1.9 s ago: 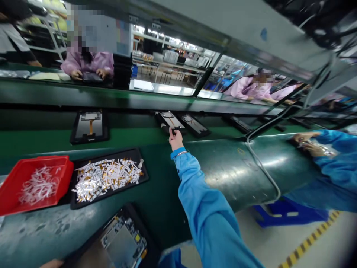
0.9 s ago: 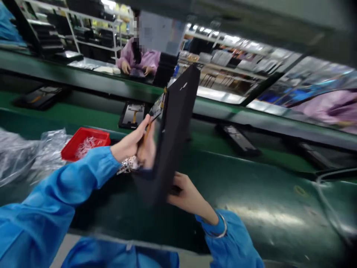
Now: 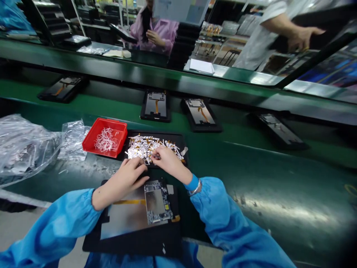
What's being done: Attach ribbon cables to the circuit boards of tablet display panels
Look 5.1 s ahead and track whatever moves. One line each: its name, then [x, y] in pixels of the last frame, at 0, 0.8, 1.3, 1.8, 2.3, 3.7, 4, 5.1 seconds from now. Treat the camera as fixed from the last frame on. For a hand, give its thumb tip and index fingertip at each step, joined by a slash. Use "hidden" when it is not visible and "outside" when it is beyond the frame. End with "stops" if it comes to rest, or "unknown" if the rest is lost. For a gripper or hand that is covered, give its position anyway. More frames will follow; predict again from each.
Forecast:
metal tweezers: hidden [169, 161] [167, 172] [173, 173] [167, 178] [175, 165] [178, 161] [208, 190]
white ribbon cable with orange tab: hidden [159, 167] [151, 167] [158, 175] [150, 179] [160, 179] [160, 178] [156, 180]
left hand: [147, 176]/[146, 173] [160, 174]/[159, 176] [151, 178]/[154, 180] unknown
right hand: [154, 158]/[155, 160] [161, 165]/[163, 168] [154, 177]/[151, 174] [161, 173]/[160, 176] [159, 176]/[156, 178] [166, 167]/[172, 165] [167, 166]/[174, 164] [199, 185]/[198, 200]

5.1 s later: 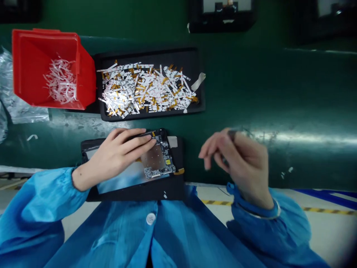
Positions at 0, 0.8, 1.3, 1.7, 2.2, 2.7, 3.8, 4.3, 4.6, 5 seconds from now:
tablet display panel on black tray: [133, 165] [131, 167] [130, 166] [129, 165] [128, 164] [127, 163] [130, 168] [148, 91] outside outside
left hand: [141, 152]/[155, 142] [162, 163]/[159, 162] [152, 161]/[152, 161] [153, 162]/[152, 163] [153, 163]/[153, 162] [155, 173]/[163, 173] [112, 171]/[100, 142] unknown
right hand: [213, 136]/[209, 156] [177, 182]/[169, 182] [177, 179]/[169, 183] [178, 178]/[168, 181] [172, 178]/[171, 180] [170, 176]/[172, 178] [329, 62]/[309, 64] outside outside unknown

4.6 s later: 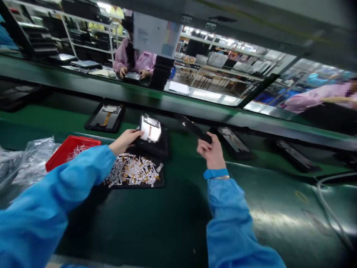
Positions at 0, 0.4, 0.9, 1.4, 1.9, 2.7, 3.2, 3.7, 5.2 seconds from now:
tablet display panel on black tray: [151, 134] [155, 135] [162, 137] stops
tablet display panel on black tray: [195, 129] [178, 142] [102, 243] [106, 244] [106, 244] [106, 244] [106, 244] [109, 243] [110, 240]
metal tweezers: hidden hidden hidden hidden [141, 184] hidden hidden hidden [150, 186]
white ribbon cable with orange tab: hidden hidden hidden [135, 167] [126, 187] [116, 218] [129, 205] [126, 202] [134, 203]
left hand: [147, 131]/[145, 137] [152, 126]/[160, 148] [112, 214]/[106, 206] [118, 189]/[119, 189] [121, 190]/[120, 196] [119, 211]/[109, 218] [70, 165]/[60, 179] [117, 196]/[121, 198] [133, 210]/[134, 202]
right hand: [206, 133]/[205, 137] [187, 188]/[195, 186] [141, 171]/[142, 171] [133, 171]/[135, 171] [125, 191]/[129, 189] [125, 209]/[114, 217] [136, 203]/[132, 206] [136, 203]/[131, 203] [140, 192]/[150, 186]

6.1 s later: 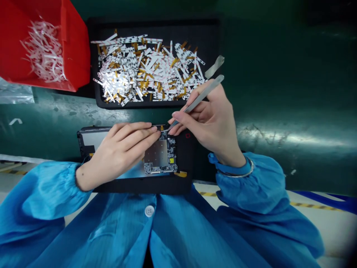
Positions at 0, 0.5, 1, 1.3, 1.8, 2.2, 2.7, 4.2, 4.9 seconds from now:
tablet display panel on black tray: [136, 158] [135, 157] [135, 156] [134, 152] [134, 153] [133, 153] [133, 152] stops
metal tweezers: [195, 103] [195, 103] [216, 110] [213, 184] [183, 187] hidden hidden [180, 188] [178, 188]
left hand: [147, 147]/[161, 135] [146, 146]/[162, 134] [145, 148]/[162, 141] [163, 164]/[165, 152] [163, 160]/[161, 155] [156, 158]/[155, 154] [156, 160]/[158, 158] [151, 186]/[168, 178] [149, 182]/[163, 178]
right hand: [170, 114]/[191, 105] [171, 112]/[190, 102] [203, 107]/[204, 120] [196, 175]/[196, 176] [177, 178]/[171, 177] [177, 180]/[171, 180] [177, 181]/[173, 180] [175, 180]/[171, 177] [173, 179]/[171, 178]

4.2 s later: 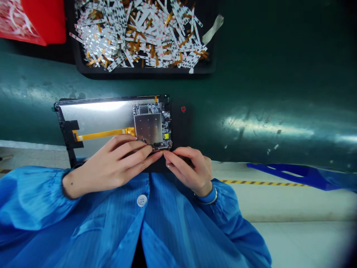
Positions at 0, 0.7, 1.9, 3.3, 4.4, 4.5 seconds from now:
metal tweezers: [174, 164] [172, 164] [171, 160] [207, 143] [188, 152] [189, 151]
left hand: [144, 162]/[162, 154] [141, 159]/[156, 155] [141, 166]/[157, 157] [139, 162]/[159, 155] [170, 142]/[159, 141] [171, 143]/[161, 141]
right hand: [169, 156]/[165, 153] [167, 156]/[165, 154] [165, 152]/[163, 149] [182, 148]/[190, 144] [168, 151]/[172, 152] [168, 151]/[172, 152]

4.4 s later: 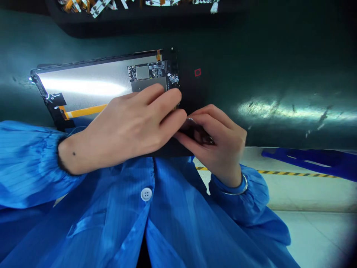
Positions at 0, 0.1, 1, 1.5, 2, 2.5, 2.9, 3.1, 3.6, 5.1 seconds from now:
metal tweezers: [200, 130] [200, 129] [200, 128] [200, 129] [200, 130] [200, 129] [200, 128] [200, 129] [200, 130] [179, 140]
left hand: [175, 116]/[162, 119] [177, 116]/[164, 119] [153, 112]/[154, 114] [165, 128]/[158, 124] [165, 121]/[161, 121] [163, 123]/[159, 126] [166, 125]/[159, 126] [170, 126]/[160, 126] [168, 128]/[159, 128] [164, 129]/[160, 125]
right hand: [173, 131]/[178, 132] [173, 131]/[178, 132] [171, 131]/[176, 130] [172, 131]/[178, 129] [171, 133]/[178, 129] [170, 133]/[179, 129] [171, 133]/[180, 130] [171, 132]/[180, 129] [173, 131]/[179, 130] [178, 130]/[181, 139]

